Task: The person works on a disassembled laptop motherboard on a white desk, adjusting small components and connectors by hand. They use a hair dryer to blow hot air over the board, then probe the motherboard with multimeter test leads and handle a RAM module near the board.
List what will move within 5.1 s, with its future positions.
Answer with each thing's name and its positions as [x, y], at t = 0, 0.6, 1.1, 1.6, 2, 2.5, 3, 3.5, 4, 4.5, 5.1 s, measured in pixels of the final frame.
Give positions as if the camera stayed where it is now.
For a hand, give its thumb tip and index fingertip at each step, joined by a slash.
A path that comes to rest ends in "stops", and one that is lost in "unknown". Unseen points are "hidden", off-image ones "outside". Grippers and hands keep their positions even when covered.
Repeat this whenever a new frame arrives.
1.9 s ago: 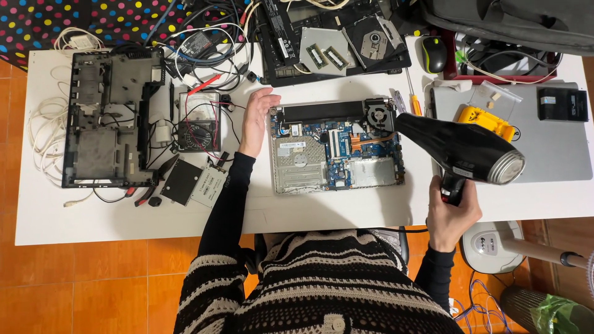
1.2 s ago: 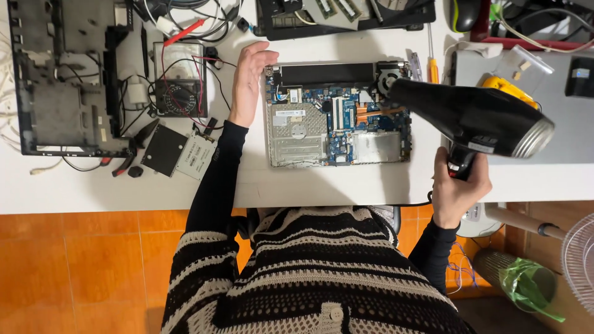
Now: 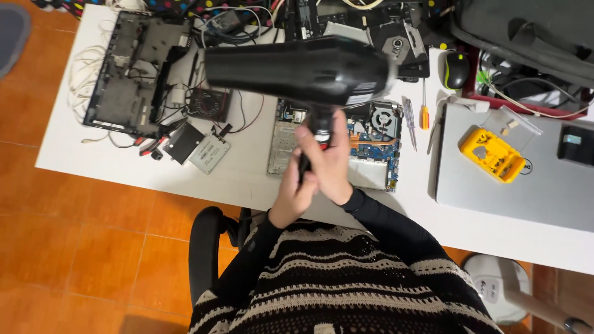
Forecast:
black hair dryer: [311, 74] [148, 7] outside [223, 13] [232, 6] outside [257, 19] stops
left hand: [315, 174]/[314, 147] [203, 119]/[189, 105] [182, 81]/[174, 78] [216, 62]/[213, 63] [241, 23]/[238, 37] [254, 19]/[251, 37] [279, 59]/[260, 38] [271, 82]/[284, 72] [261, 82]/[278, 68] [267, 78]/[282, 71] [261, 72]/[284, 67]
right hand: [300, 132]/[313, 116] [303, 172]/[298, 156] [301, 211]/[288, 206] [300, 211]/[286, 206] [299, 211]/[286, 206] [301, 211]/[289, 206] [301, 214]/[289, 210] [346, 172]/[336, 169] [436, 115]/[429, 108] [444, 108]/[438, 100] [484, 96]/[479, 88]

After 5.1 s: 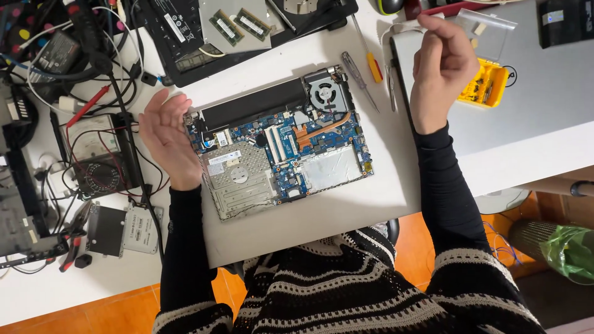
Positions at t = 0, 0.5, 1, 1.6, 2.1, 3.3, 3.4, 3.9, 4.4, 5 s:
left hand: [139, 117]/[167, 91] [140, 114]/[167, 88] [142, 114]/[169, 90] [147, 119]/[175, 98] [150, 120]/[177, 99] [147, 121]/[174, 98] [148, 121]/[175, 98] [149, 121]/[177, 98] [248, 147]/[227, 114] [266, 161]/[244, 126]
right hand: [433, 32]/[424, 22] [437, 24]/[426, 16] [427, 27]/[416, 21] [418, 36]/[408, 33] [419, 36]/[409, 32] [419, 36]/[409, 40] [411, 40]/[403, 40] [399, 50]/[391, 57] [391, 69]/[385, 61] [358, 98]/[352, 81]

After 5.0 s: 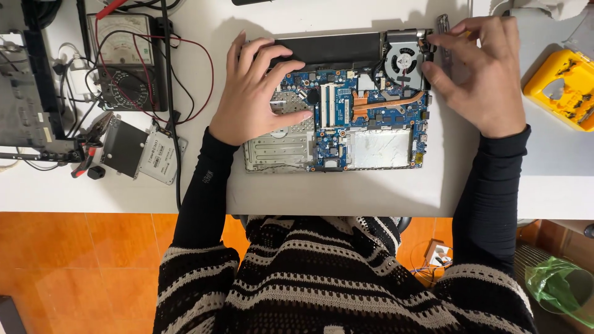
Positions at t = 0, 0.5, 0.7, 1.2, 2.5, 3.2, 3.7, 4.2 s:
red multimeter test probe: [110, 6] [110, 6] [110, 6] [110, 6] hidden [349, 46] [362, 35] [357, 33]
left hand: [312, 116]/[299, 68] [309, 110]/[297, 67] [313, 110]/[301, 67] [319, 119]/[310, 69] outside [183, 121]/[180, 96] [124, 117]/[115, 112] [85, 132]/[76, 127]
right hand: [437, 73]/[440, 50] [435, 76]/[438, 57] [446, 65]/[444, 44] [421, 65]/[426, 38] [421, 27]/[416, 10] [321, 88]/[317, 74] [336, 77]/[329, 64] [331, 75]/[327, 55]

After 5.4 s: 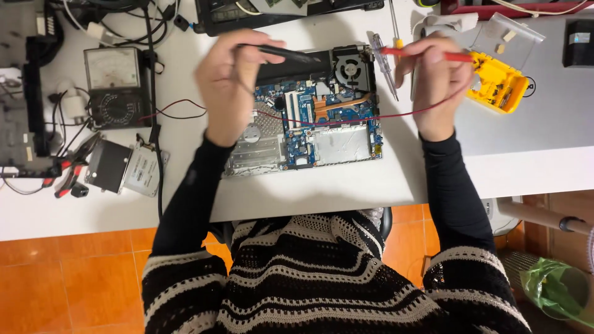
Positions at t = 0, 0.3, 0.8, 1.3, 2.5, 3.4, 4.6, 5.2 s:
red multimeter test probe: [427, 55] [373, 68] [347, 82] [344, 85] stops
black multimeter test probe: [286, 54] [292, 66] [287, 77] [285, 81] [283, 89] stops
left hand: [248, 50]/[259, 38] [277, 60]/[281, 54] [279, 75]/[281, 70] [277, 80]/[285, 73] [282, 84]/[287, 75] stops
right hand: [439, 53]/[414, 53] [375, 69]/[368, 66] [349, 80]/[344, 80] [341, 86]/[338, 85] [340, 89]/[336, 88] stops

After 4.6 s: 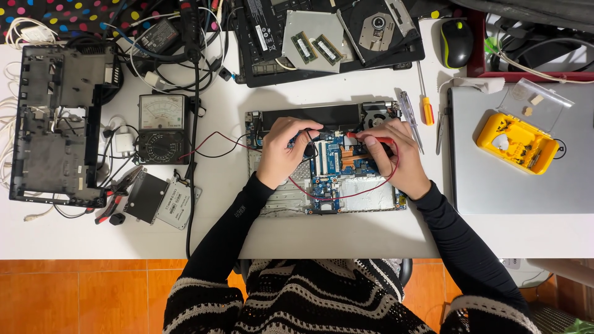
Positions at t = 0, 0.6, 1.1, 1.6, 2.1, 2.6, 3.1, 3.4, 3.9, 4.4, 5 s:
red multimeter test probe: [368, 137] [369, 137] [368, 137] [369, 138] [367, 138] [368, 139] [368, 140] [371, 141] [379, 136] [413, 128] [409, 131]
right hand: [366, 141]/[361, 137] [367, 141]/[361, 136] [366, 141]/[362, 137] [366, 142]/[361, 136] [365, 142]/[361, 137] [365, 143]/[361, 138] [364, 144]/[360, 139] [367, 143]/[363, 138] [375, 140]/[369, 136] [414, 122]/[406, 132] [410, 123]/[404, 135]

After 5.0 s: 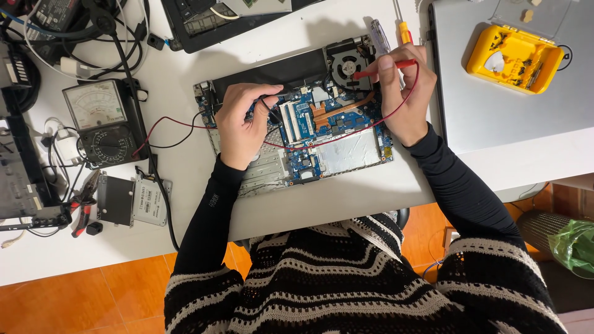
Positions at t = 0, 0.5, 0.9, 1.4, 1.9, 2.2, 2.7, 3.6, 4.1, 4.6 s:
red multimeter test probe: [383, 69] [370, 78] [379, 72] [375, 68] [375, 68] [372, 71] [364, 78] [365, 78] [375, 79] [375, 78]
black multimeter test probe: [273, 94] [271, 95] [277, 91] [313, 84] [317, 86] [317, 87] [306, 86] [192, 82] [205, 90] [211, 92]
left hand: [272, 96]/[275, 89] [270, 96]/[274, 89] [269, 91]/[270, 85] [304, 85]/[314, 77] [312, 88]/[318, 79] [311, 89]/[318, 81] [300, 87]/[308, 79] [180, 76]/[183, 61] [198, 85]/[199, 70] [204, 87]/[204, 71]
right hand: [383, 59]/[378, 74] [368, 70]/[364, 80] [377, 61]/[371, 74] [374, 56]/[368, 69] [372, 56]/[366, 74] [369, 58]/[363, 75] [360, 71]/[356, 82] [361, 69]/[358, 84] [375, 68]/[373, 81] [374, 66]/[372, 83]

